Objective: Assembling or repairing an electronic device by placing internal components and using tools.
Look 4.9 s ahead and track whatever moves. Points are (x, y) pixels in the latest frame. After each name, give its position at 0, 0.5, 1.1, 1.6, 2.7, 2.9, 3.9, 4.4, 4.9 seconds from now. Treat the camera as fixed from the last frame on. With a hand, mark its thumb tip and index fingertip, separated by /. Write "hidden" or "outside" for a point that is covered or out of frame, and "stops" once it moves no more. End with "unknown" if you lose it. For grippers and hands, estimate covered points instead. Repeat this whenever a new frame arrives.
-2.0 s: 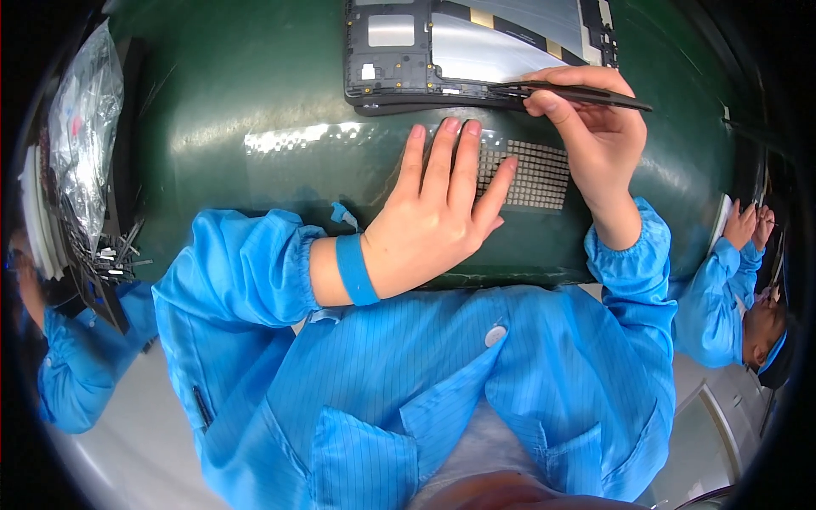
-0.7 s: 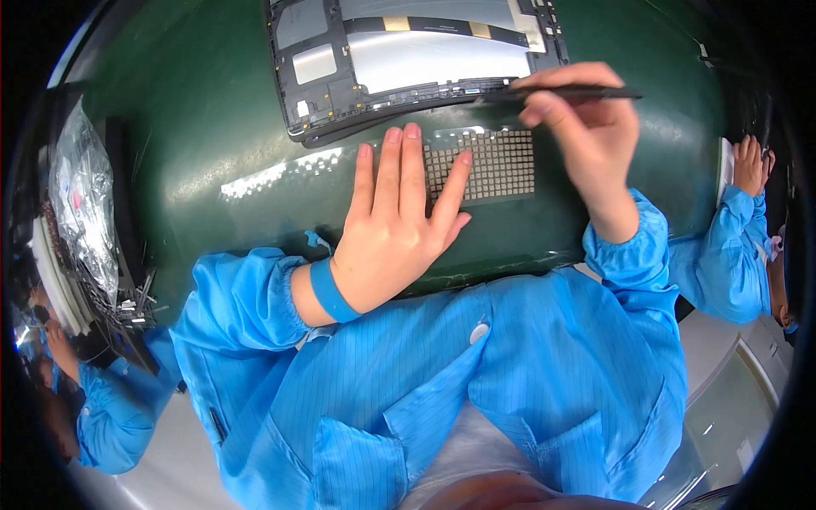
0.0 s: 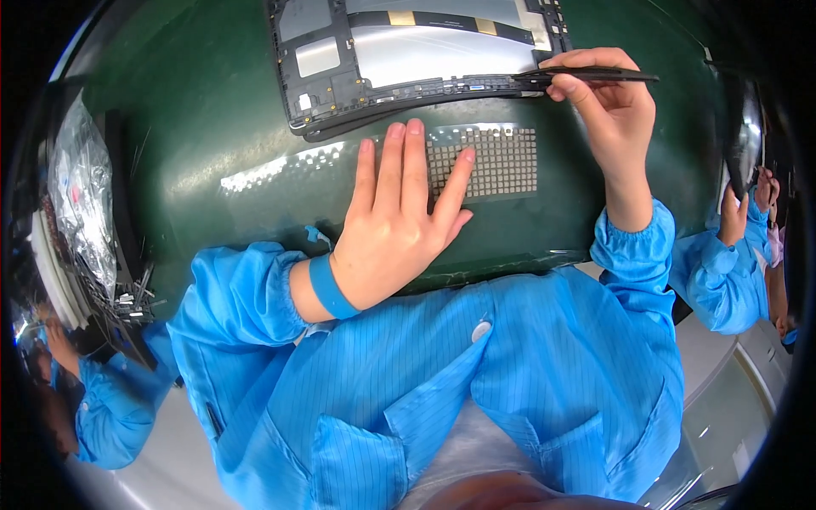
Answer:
black tweezers: (587, 74) (498, 116) (504, 127) (599, 75) (602, 81) (686, 84) (687, 88) (624, 150) (322, 371)
open tablet chassis: (418, 45) (418, 45) (418, 45) (418, 45) (418, 45) (418, 45) outside outside outside
open tablet chassis: (745, 134) (745, 134) (745, 134) (745, 134) (745, 134) (745, 134) (621, 44) (428, 28) (383, 97)
right hand: (565, 80)/(569, 60) (468, 137)/(471, 111) (474, 138)/(475, 115) (587, 79)/(592, 61) (576, 84)/(580, 66) (692, 80)/(680, 62) (678, 82)/(691, 84) (494, 5)/outside (326, 399)/(320, 388)

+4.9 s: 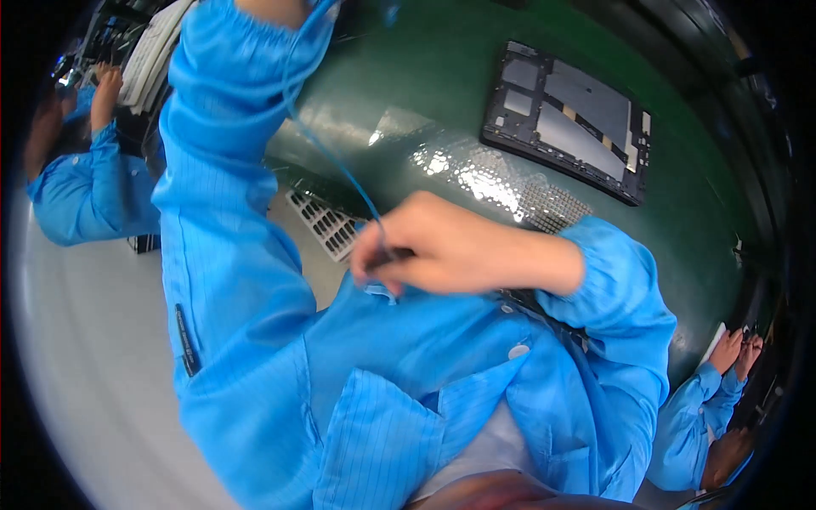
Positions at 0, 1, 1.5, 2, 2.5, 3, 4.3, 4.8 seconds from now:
black tweezers: (389, 256) (664, 174) (676, 187) (646, 177) (656, 197) (600, 207) (661, 197) (632, 209)
clear sheet of small square pads: (535, 199) (553, 207) (558, 228) (559, 230) (563, 214) stops
right hand: (373, 280)/(367, 274) (642, 161)/(658, 153) (658, 182)/(662, 179) (635, 169)/(641, 167) (640, 189)/(642, 175) (581, 209)/(589, 194) (647, 193)/(654, 183) (604, 205)/(615, 190)

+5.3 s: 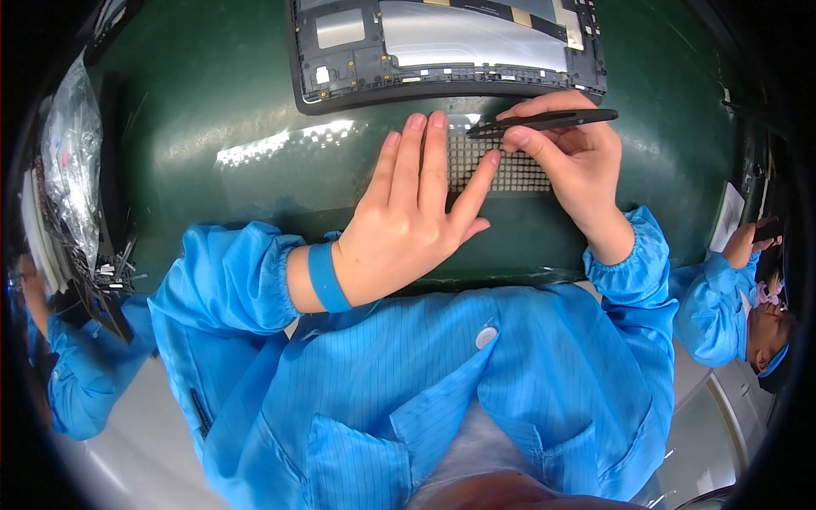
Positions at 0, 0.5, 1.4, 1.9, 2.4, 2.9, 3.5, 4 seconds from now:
black tweezers: (543, 122) (608, 95) (622, 83) (536, 122) (540, 129) (542, 55) (559, 94) (528, 119)
right hand: (514, 134)/(516, 110) (577, 96)/(584, 74) (600, 79)/(607, 60) (509, 136)/(511, 111) (512, 137)/(515, 117) (511, 65)/(516, 38) (516, 107)/(521, 77) (496, 133)/(500, 111)

